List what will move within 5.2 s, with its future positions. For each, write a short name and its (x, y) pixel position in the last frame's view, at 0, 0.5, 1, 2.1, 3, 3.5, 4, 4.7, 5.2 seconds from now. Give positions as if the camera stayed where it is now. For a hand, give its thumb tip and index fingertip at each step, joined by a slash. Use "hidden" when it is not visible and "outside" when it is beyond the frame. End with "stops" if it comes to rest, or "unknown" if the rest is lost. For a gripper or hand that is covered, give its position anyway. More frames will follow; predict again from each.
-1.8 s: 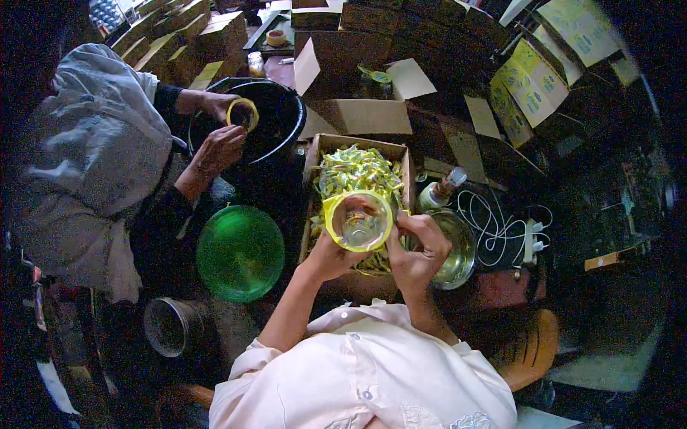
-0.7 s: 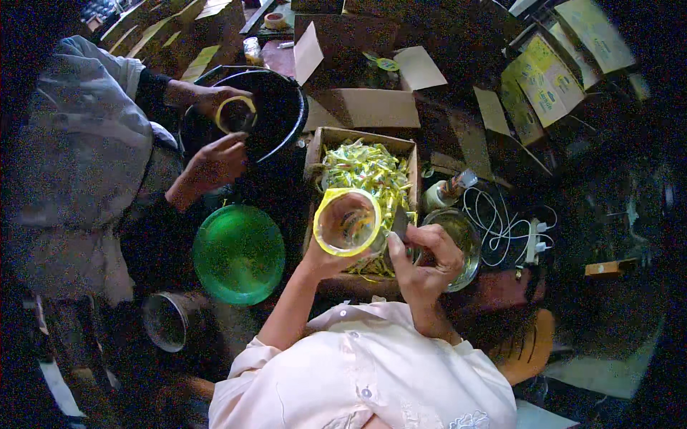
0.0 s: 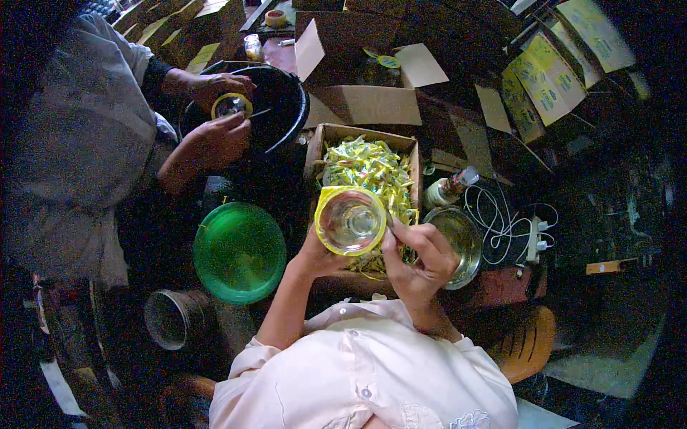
clear glass with yellow foil rim: (351, 221) (358, 225) (352, 231) (363, 246) (361, 229) (365, 241) (363, 238) (362, 232) (379, 234)
small metal knife blade: (390, 220) (395, 212) (396, 216) (393, 225) (399, 225) (396, 220) (394, 220) (400, 224) (421, 237)
left hand: (369, 250)/(353, 197) (366, 252)/(359, 205) (368, 261)/(346, 203) (374, 278)/(366, 216) (379, 256)/(365, 202) (378, 270)/(374, 215) (374, 273)/(371, 211) (374, 266)/(366, 202) (401, 260)/(380, 206)
right hand: (390, 234)/(394, 220) (394, 227)/(396, 215) (395, 227)/(403, 219) (395, 238)/(399, 221) (398, 234)/(403, 224) (399, 238)/(402, 225) (398, 237)/(401, 225) (399, 236)/(404, 229) (420, 245)/(425, 243)

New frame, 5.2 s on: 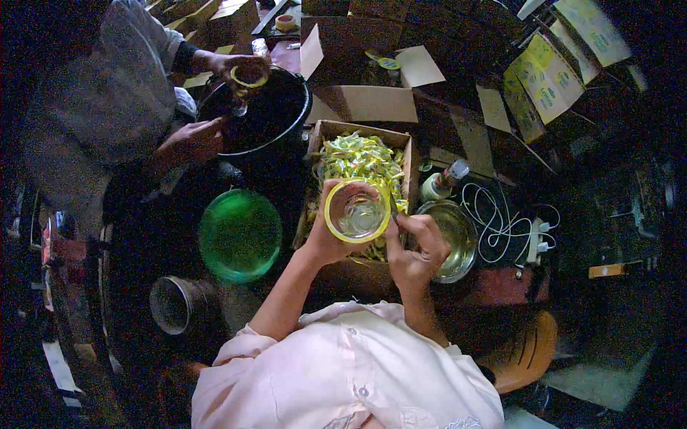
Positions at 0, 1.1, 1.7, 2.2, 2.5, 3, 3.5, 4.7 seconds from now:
clear glass with yellow foil rim: (357, 211) (358, 188) (376, 192) (376, 199) (377, 199) (394, 214) stops
small metal knife blade: (394, 213) hidden (404, 178) (397, 184) (406, 188) (415, 201) (418, 208) (438, 178)
left hand: (380, 238)/(358, 184) (375, 208)/(353, 161) (388, 219)/(358, 157) (386, 224)/(361, 169) (395, 228)/(364, 164) (403, 242)/(382, 177) (402, 234)/(377, 174) (418, 252)/(379, 168)
right hand: (394, 222)/(398, 219) (402, 180)/(403, 153) (422, 186)/(415, 178) (416, 196)/(411, 185) (424, 198)/(420, 188) (429, 214)/(428, 201) (436, 211)/(432, 210) (452, 188)/(452, 178)

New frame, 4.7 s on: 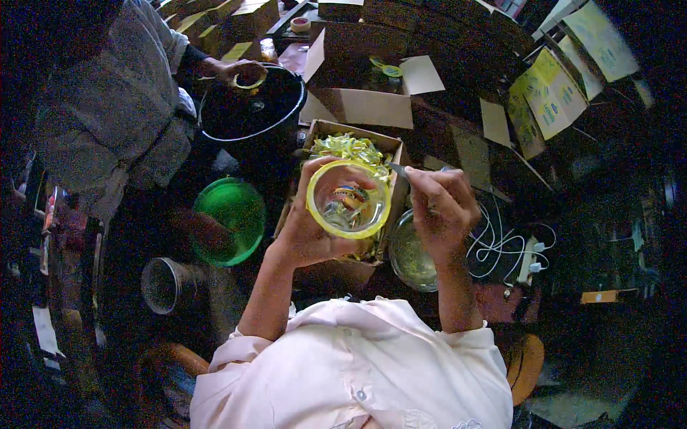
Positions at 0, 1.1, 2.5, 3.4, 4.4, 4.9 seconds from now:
clear glass with yellow foil rim: (348, 201) (330, 199) (320, 194) (327, 198) (339, 203) (332, 196)
small metal knife blade: (400, 171) (352, 192) (354, 192) (349, 189) (375, 187) (372, 178)
left hand: (374, 243)/(340, 157) (344, 237)/(324, 158) (332, 235)/(315, 146) (340, 232)/(322, 149) (346, 234)/(331, 172) (339, 226)/(326, 165)
right hand: (417, 183)/(413, 171) (379, 203)/(367, 191) (375, 201)/(365, 193) (369, 198)/(361, 189) (391, 195)/(387, 188) (375, 186)/(379, 180)

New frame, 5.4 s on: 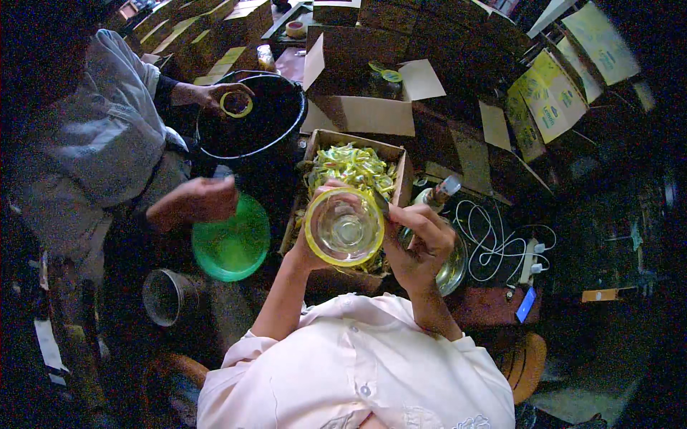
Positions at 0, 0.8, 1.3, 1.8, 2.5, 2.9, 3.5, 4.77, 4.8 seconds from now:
clear glass with yellow foil rim: (345, 226) (345, 230) (350, 232) (352, 237) (348, 235) (347, 223) (337, 217) (328, 208) (329, 207)
small metal knife blade: (382, 204) (375, 248) (373, 238) (376, 234) (373, 235) (381, 207) (363, 213) (356, 200) (357, 199)
left hand: (364, 252)/(353, 200) (366, 255)/(360, 205) (377, 257)/(367, 204) (375, 263)/(370, 215) (368, 266)/(360, 210) (364, 259)/(354, 184) (350, 245)/(344, 195) (340, 237)/(331, 175) (340, 237)/(331, 175)
right hand: (382, 219)/(389, 208) (384, 252)/(387, 256) (383, 244)/(385, 248) (388, 240)/(388, 239) (385, 242)/(384, 242) (383, 216)/(388, 212) (360, 227)/(363, 216) (356, 215)/(355, 202) (356, 215)/(355, 201)

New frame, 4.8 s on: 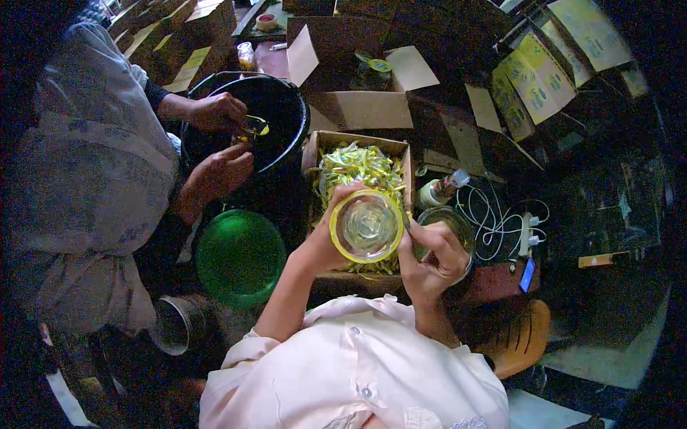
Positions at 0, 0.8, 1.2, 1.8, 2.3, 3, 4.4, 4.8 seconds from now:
clear glass with yellow foil rim: (367, 225) (358, 216) (360, 221) (357, 219) (342, 207) (344, 189) (357, 198) (352, 189)
small metal knife blade: (406, 219) (401, 216) (400, 212) (407, 213) (384, 211) (374, 219) (407, 194) (396, 193)
left hand: (379, 253)/(369, 192) (374, 256)/(363, 185) (371, 253)/(361, 189) (365, 255)/(358, 186) (360, 232)/(342, 169) (364, 220)/(331, 158) (364, 228)/(337, 168) (365, 217)/(338, 160)
right hand: (404, 234)/(408, 223) (399, 224)/(405, 219) (397, 228)/(402, 217) (410, 216)/(421, 210) (387, 216)/(382, 207) (395, 240)/(383, 223) (410, 205)/(413, 194) (400, 202)/(398, 192)

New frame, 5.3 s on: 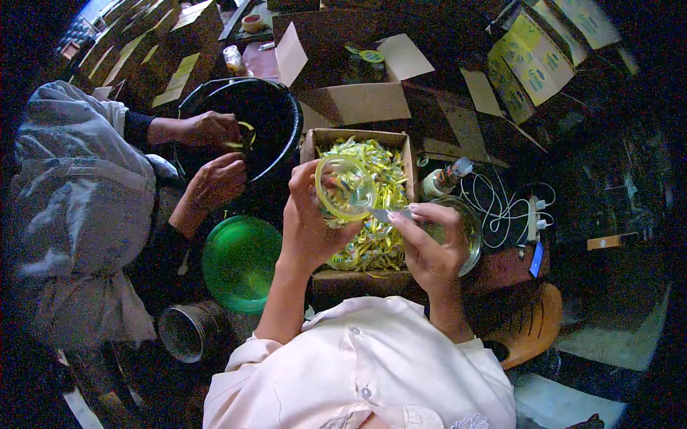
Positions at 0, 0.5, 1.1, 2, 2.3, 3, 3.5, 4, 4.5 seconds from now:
clear glass with yellow foil rim: (346, 189) (349, 218) (353, 226) (360, 226) (359, 227) (364, 229) (371, 237) (330, 225) (330, 263)
small metal knife blade: (382, 216) (375, 227) (370, 226) (369, 220) (367, 219) (368, 218) (368, 216) (427, 189) (387, 205)
left hand: (366, 210)/(321, 166) (363, 239)/(326, 182) (365, 250)/(328, 192) (365, 253)/(343, 189) (363, 257)/(347, 186) (363, 260)/(357, 193) (368, 272)/(370, 203) (341, 259)/(322, 202) (335, 296)/(321, 218)
right hand: (407, 235)/(395, 214) (405, 239)/(389, 230) (396, 244)/(384, 229) (396, 230)/(384, 221) (395, 230)/(382, 217) (394, 234)/(382, 219) (392, 233)/(382, 217) (431, 196)/(434, 195) (389, 216)/(387, 197)

